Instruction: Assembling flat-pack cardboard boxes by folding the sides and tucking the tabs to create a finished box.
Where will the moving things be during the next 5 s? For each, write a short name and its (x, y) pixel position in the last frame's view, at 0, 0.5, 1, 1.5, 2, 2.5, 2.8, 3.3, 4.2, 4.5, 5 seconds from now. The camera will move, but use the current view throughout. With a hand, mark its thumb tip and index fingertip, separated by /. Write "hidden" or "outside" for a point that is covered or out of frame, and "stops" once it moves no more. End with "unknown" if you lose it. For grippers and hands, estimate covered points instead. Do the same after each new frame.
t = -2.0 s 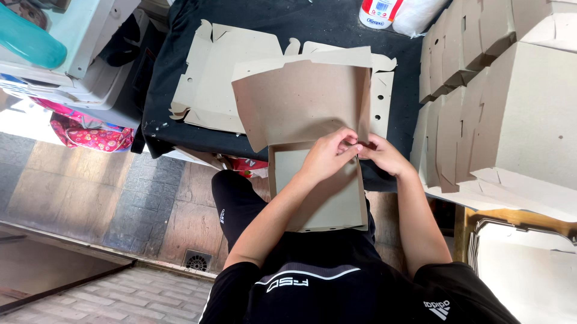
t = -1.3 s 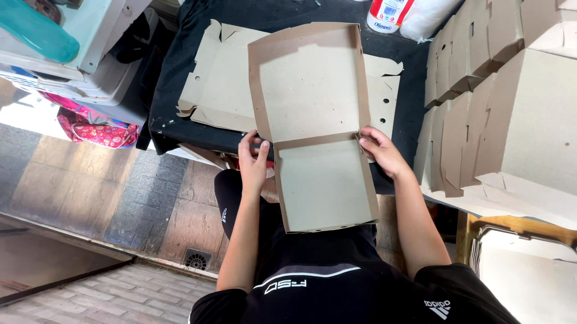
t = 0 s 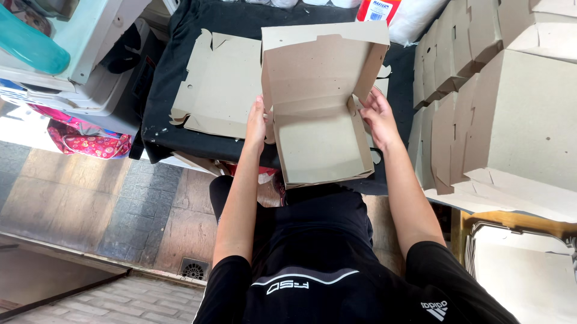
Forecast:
folded brown cardboard box: (320, 108) (329, 131) (325, 144) (325, 147) (329, 120) (323, 123) stops
left hand: (259, 97)/(266, 92) (267, 110)/(273, 99) (280, 140)/(267, 123) (288, 181)/(273, 159) (293, 159)/(279, 141) (294, 159)/(276, 145) (298, 159)/(280, 143) (297, 161)/(280, 148) stops
right hand: (359, 112)/(366, 85) (370, 110)/(367, 101) (369, 125)/(369, 118) (372, 150)/(372, 144) (375, 139)/(376, 129) (369, 140)/(371, 135) (371, 138)/(373, 139) (365, 142)/(368, 140) (369, 146)/(371, 149) (367, 144)/(369, 149) (376, 131)/(370, 138)

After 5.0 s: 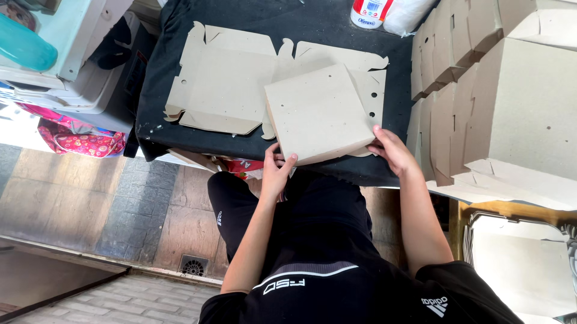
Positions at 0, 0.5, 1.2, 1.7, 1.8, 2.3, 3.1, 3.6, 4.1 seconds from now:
folded brown cardboard box: (319, 112) (315, 114) (318, 115) (334, 82) (335, 83) (387, 97) outside outside outside
left hand: (296, 155)/(278, 144) (297, 157)/(277, 145) (287, 157)/(271, 141) (290, 147)/(271, 128) (300, 152)/(285, 135) (298, 128)/(302, 111) (472, 146)/(464, 81) (516, 130)/(504, 78) (464, 136)/(465, 112)
right hand: (374, 124)/(367, 131) (361, 127)/(362, 137) (364, 138)/(361, 132) (363, 155)/(369, 126) (355, 167)/(366, 132) (430, 174)/(488, 135) outside outside outside

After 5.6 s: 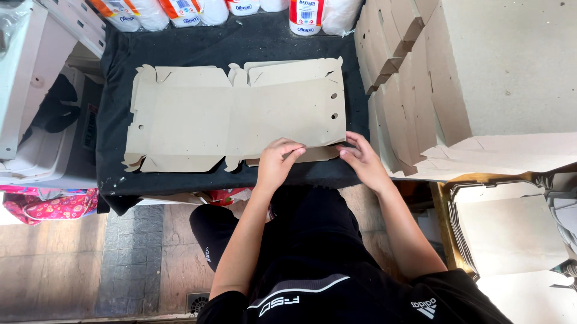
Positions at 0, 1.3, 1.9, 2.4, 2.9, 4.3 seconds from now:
brown cardboard box blank with tabs: (236, 115) (234, 125) (233, 121) (230, 122) (229, 128) (229, 135)
left hand: (303, 149)/(306, 147) (305, 150)/(307, 140) (304, 156)/(303, 150) (309, 162)/(311, 156) (312, 165)/(314, 162) (307, 177)/(308, 162)
right hand: (342, 152)/(345, 133) (308, 181)/(311, 147) (308, 169)/(315, 144) (312, 159)/(322, 152) (318, 159)/(320, 150) (319, 152)/(327, 137)

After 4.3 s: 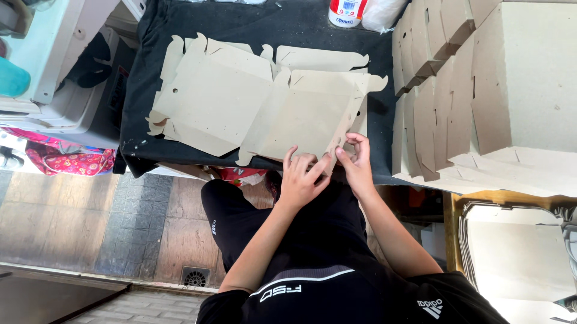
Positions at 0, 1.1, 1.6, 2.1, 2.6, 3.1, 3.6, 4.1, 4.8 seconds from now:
brown cardboard box blank with tabs: (266, 112) (265, 120) (264, 126) (264, 125) (263, 121) (266, 113) (276, 113) (283, 115) (285, 112)
left hand: (326, 169)/(331, 153) (311, 178)/(307, 155) (302, 185)/(294, 168) (305, 186)/(301, 166) (316, 179)/(306, 161) (278, 172)/(272, 147) (289, 156)/(291, 153) (294, 175)/(296, 148) (282, 158)/(282, 146)
right hand: (342, 146)/(352, 133) (391, 89)/(377, 79) (359, 88)/(349, 83) (350, 108)/(344, 92) (358, 109)/(353, 105) (357, 128)/(346, 125) (311, 172)/(308, 147) (324, 144)/(325, 136) (340, 124)/(330, 129)

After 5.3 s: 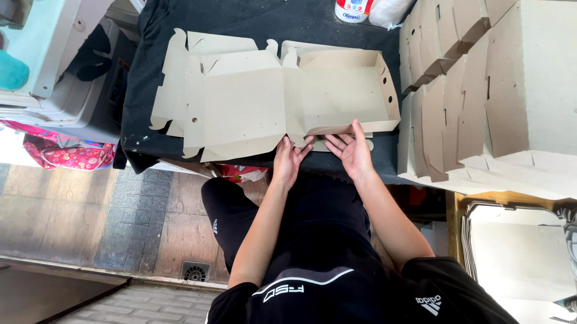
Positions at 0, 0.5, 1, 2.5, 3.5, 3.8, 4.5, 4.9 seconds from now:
brown cardboard box blank with tabs: (292, 101) (286, 100) (281, 98) (286, 93) (290, 123) (298, 127) (305, 133) (305, 134)
left hand: (287, 138)/(293, 131) (282, 126)/(293, 120) (289, 131)/(293, 127) (286, 138)/(274, 127) (240, 144)/(232, 137) (248, 144)/(242, 138) (254, 138)/(252, 131) (242, 137)/(241, 131)
right hand: (356, 120)/(344, 125) (347, 123)/(336, 130) (345, 122)/(338, 132) (325, 140)/(324, 143) (363, 124)/(352, 120) (357, 113)/(350, 110) (352, 119)/(346, 120) (349, 133)/(345, 125)

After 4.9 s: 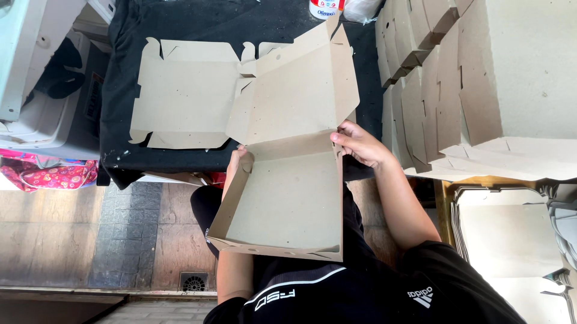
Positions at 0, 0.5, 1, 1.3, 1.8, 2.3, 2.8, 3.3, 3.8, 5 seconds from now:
brown cardboard box blank with tabs: (290, 140) (288, 142) (290, 139) (289, 147) (291, 160) (290, 162) (294, 159) (303, 154) stops
left hand: (226, 149)/(226, 142) (236, 144)/(235, 138) (239, 150)/(234, 143) (237, 150)/(239, 148) (217, 150)/(234, 150) (224, 146)/(222, 133) (232, 135)/(228, 129) (240, 127)/(239, 121) (240, 126)/(238, 120) (236, 133)/(244, 116)
right hand: (335, 136)/(330, 128) (336, 150)/(329, 138) (340, 143)/(334, 128) (361, 120)/(349, 101) (368, 102)/(359, 91) (362, 89)/(381, 54) (379, 85)/(375, 82) (380, 95)/(384, 57) (367, 99)/(363, 73) (382, 85)/(382, 65)

